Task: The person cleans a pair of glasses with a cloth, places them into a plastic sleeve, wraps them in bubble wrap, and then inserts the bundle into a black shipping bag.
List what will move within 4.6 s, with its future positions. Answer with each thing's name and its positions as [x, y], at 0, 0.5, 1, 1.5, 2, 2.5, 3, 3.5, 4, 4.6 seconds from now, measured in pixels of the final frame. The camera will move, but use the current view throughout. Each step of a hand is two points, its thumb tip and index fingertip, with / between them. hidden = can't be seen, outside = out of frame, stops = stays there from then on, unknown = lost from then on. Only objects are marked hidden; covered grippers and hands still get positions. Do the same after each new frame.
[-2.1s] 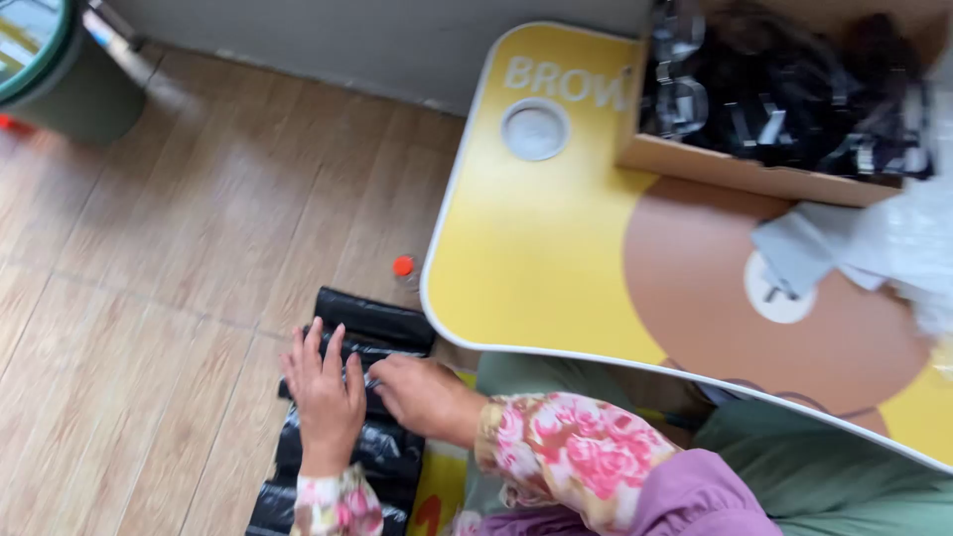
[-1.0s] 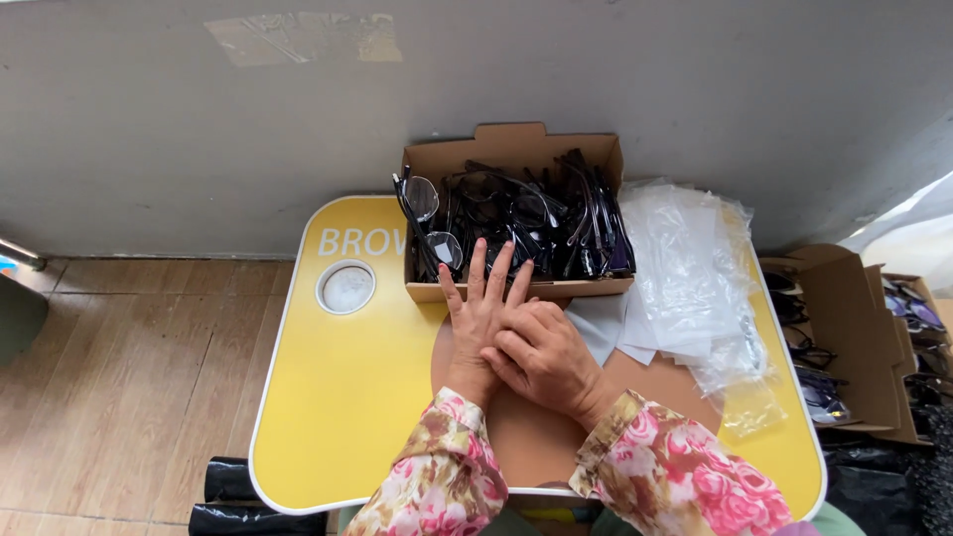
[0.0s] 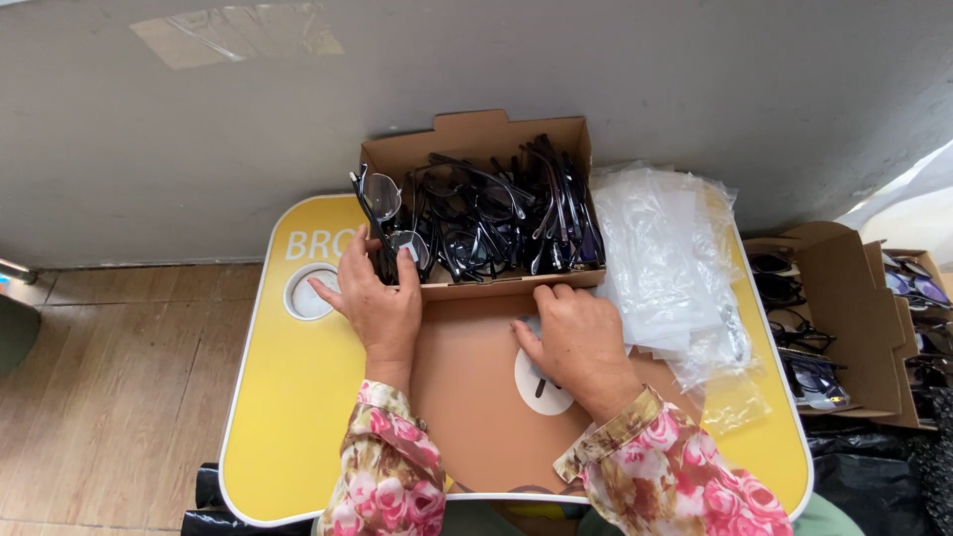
black half-rim clear-lens glasses: [387, 223] [377, 220] [408, 226] [498, 358] [483, 345] [492, 319] [474, 333] [476, 340] stops
light grey cleaning cloth: [536, 325] [541, 336] [546, 349] [510, 328] [506, 357] stops
left hand: [404, 252]/[366, 228] [392, 250]/[379, 240] [386, 262]/[392, 249] [466, 346]/[478, 337] [475, 340]/[484, 312] [463, 332]/[473, 277] [437, 304]/[467, 286] [453, 300]/[481, 285] [451, 299]/[487, 287] [447, 300]/[486, 294]
right hand: [519, 328]/[544, 309] [545, 324]/[564, 309] [563, 325]/[563, 303] [523, 290]/[512, 302] [495, 346]/[492, 343] [507, 307]/[503, 299] [514, 295]/[513, 287] [501, 321]/[488, 316] [499, 322]/[491, 324] [501, 321]/[492, 323]

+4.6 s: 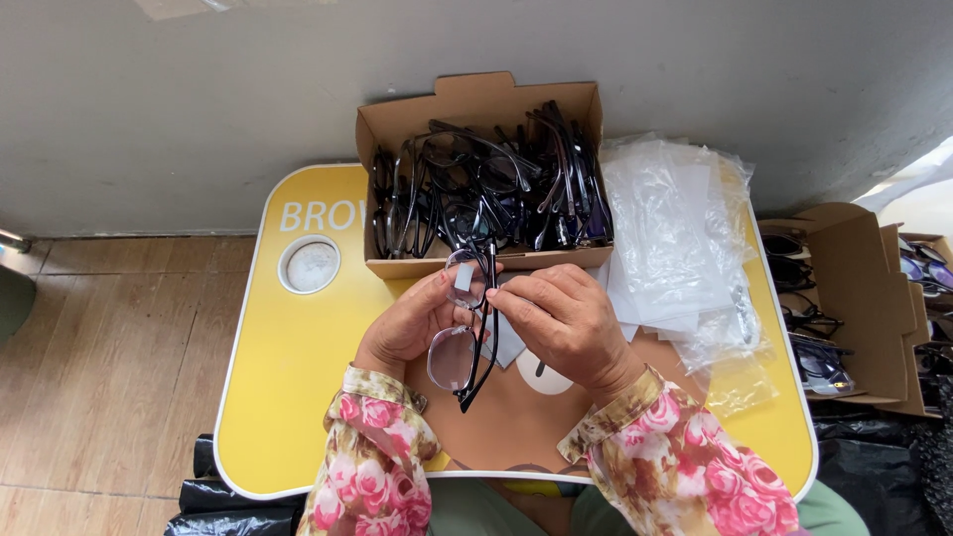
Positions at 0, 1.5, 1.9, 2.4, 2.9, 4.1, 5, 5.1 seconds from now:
black half-rim clear-lens glasses: [468, 319] [477, 307] [467, 300] [439, 281] [448, 292] [498, 317] stops
light grey cleaning cloth: [505, 341] [505, 341] [505, 341] [505, 341] [493, 317] [472, 275] [481, 261] [481, 270]
left hand: [445, 274]/[485, 269] [448, 278]/[483, 247] [432, 270]/[470, 240] [386, 259]/[424, 221] [396, 271]/[442, 231] [459, 294]/[490, 251] [461, 287]/[486, 256] [470, 295]/[494, 240]
right hand: [500, 295]/[491, 297] [482, 297]/[485, 295] [494, 297]/[496, 292] [517, 312]/[516, 303] [506, 312]/[530, 291] [506, 301]/[476, 294] [502, 292]/[490, 265] [496, 291]/[500, 270]

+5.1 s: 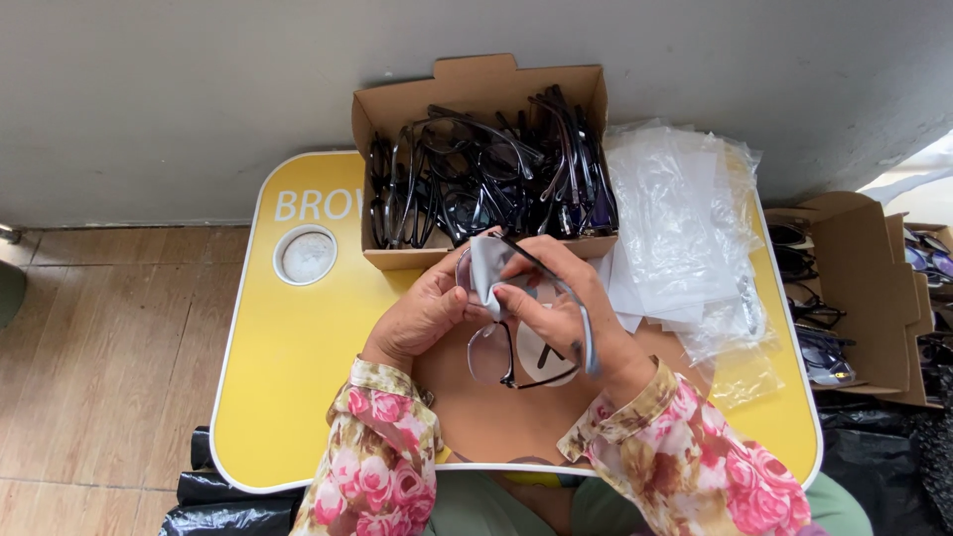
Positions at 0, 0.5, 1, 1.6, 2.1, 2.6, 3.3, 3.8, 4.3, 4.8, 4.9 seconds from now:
black half-rim clear-lens glasses: [493, 310] [506, 306] [518, 288] [520, 287] [517, 284] [482, 253] [480, 252] [480, 251] [495, 264] stops
light grey cleaning cloth: [487, 268] [507, 277] [533, 247] [534, 251] [533, 246] [517, 249] [474, 278] [493, 278] [476, 311] [497, 283] [498, 282]
left hand: [471, 290]/[495, 233] [483, 289]/[512, 242] [495, 294]/[521, 273] [496, 299]/[526, 288] [489, 290]/[521, 286] [449, 264]/[489, 253] [442, 267]/[485, 251] [438, 276]/[481, 256] [454, 280]/[494, 260] [464, 286]/[496, 261] [464, 286]/[495, 258]
right hand: [498, 286]/[503, 264] [506, 277]/[539, 236] [549, 234]/[565, 226] [524, 252]/[548, 236] [549, 230]/[546, 236] [525, 255]/[529, 243] [494, 305]/[463, 294] [501, 291]/[485, 289] [480, 316]/[481, 308] [505, 288]/[517, 283] [507, 286]/[519, 281]

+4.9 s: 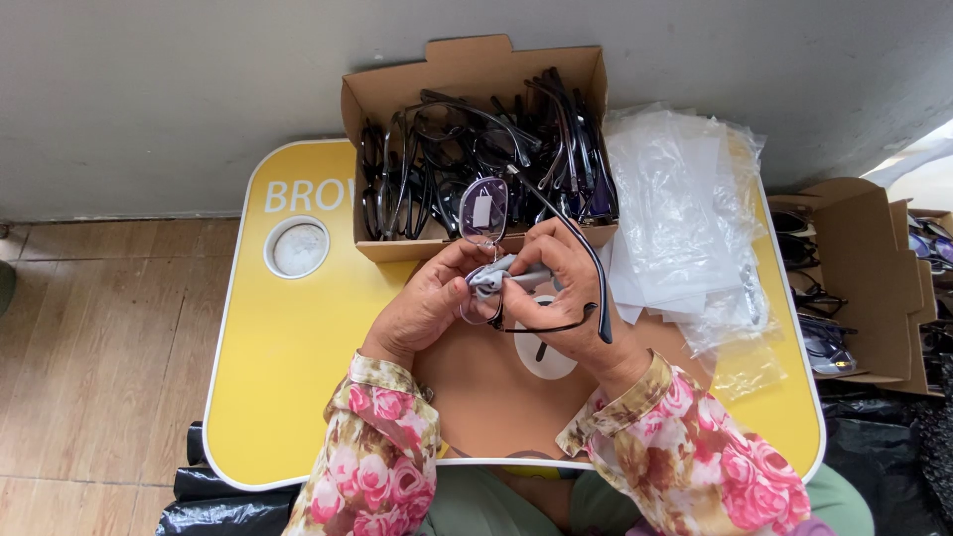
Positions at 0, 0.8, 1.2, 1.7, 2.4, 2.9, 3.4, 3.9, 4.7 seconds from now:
black half-rim clear-lens glasses: [490, 252] [471, 242] [446, 229] [450, 231] [451, 231] [451, 233] [462, 241] [489, 267] [460, 237]
light grey cleaning cloth: [496, 275] [502, 265] [500, 287] [489, 307] [501, 301] [546, 265] [536, 271] [529, 268] [580, 226]
left hand: [461, 279]/[493, 249] [439, 269]/[470, 235] [413, 259]/[452, 226] [417, 259]/[464, 224] [429, 260]/[464, 225] [428, 262]/[463, 226] [446, 273]/[475, 233] [482, 305]/[498, 260] [439, 266]/[470, 233]
right hand: [505, 278]/[518, 274] [515, 269]/[519, 262] [533, 273]/[491, 262] [493, 325]/[480, 291] [496, 313]/[493, 291] [564, 255]/[541, 229] [543, 260]/[533, 237] [525, 260]/[521, 240] [600, 215]/[641, 155]

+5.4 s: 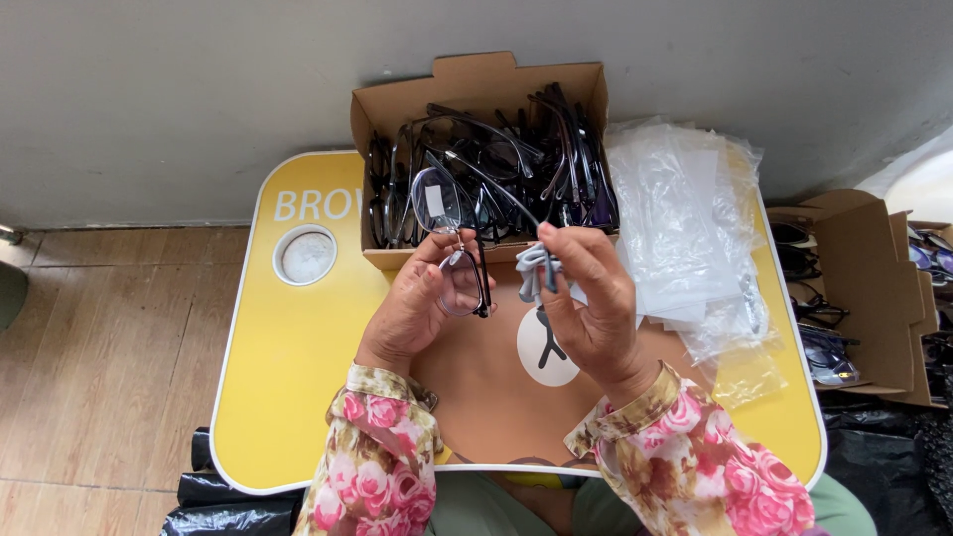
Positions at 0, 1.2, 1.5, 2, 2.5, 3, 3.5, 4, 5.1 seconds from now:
black half-rim clear-lens glasses: [456, 241] [458, 247] [483, 249] [493, 258] [508, 256] [465, 271] [433, 283] [455, 293] [452, 296]
light grey cleaning cloth: [536, 271] [522, 270] [543, 245] [552, 256] [567, 250] [518, 275] [501, 309] [520, 284] [459, 308]
left hand: [431, 266]/[469, 233] [444, 284]/[462, 238] [492, 294]/[478, 240] [512, 299]/[476, 236] [430, 292]/[464, 233] [484, 283]/[474, 242] [428, 269]/[435, 261] [458, 270]/[466, 269] [489, 307]/[490, 294]
right hand: [551, 269]/[546, 225] [518, 274]/[517, 240] [558, 235]/[554, 209] [533, 250]/[550, 215] [558, 231]/[565, 199] [526, 261]/[534, 235] [499, 276]/[505, 254] [512, 282]/[511, 255] [469, 317]/[445, 309]

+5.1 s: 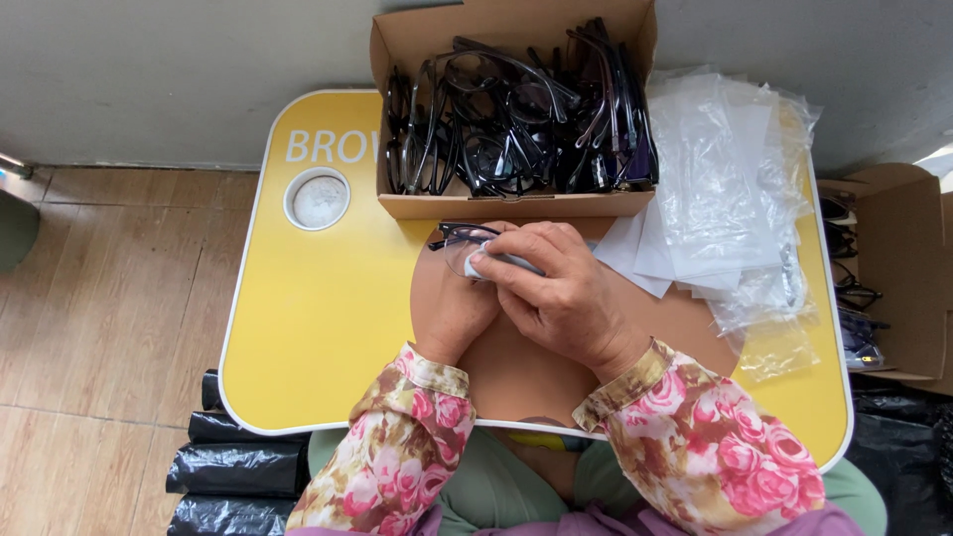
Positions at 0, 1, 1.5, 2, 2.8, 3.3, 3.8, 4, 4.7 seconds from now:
black half-rim clear-lens glasses: [479, 250] [475, 249] [476, 244] [461, 232] [462, 242] [459, 239] [446, 236] [441, 233] [459, 239]
light grey cleaning cloth: [488, 262] [485, 277] [487, 260] [472, 245] [497, 239] [504, 222] [497, 248] [516, 237] [515, 221]
left hand: [519, 263]/[519, 250] [521, 267]/[524, 235] [520, 254]/[520, 238] [515, 254]/[520, 247] [486, 232]/[498, 225] [464, 217]/[476, 210] [446, 212]/[453, 204] [435, 211]/[442, 205] [459, 216]/[468, 210]
right hand: [498, 272]/[474, 262] [499, 280]/[475, 283] [511, 264]/[484, 265] [496, 269]/[464, 252] [510, 252]/[484, 244] [519, 241]/[493, 227] [507, 258]/[496, 264] [525, 244]/[510, 249] [524, 237]/[500, 224]

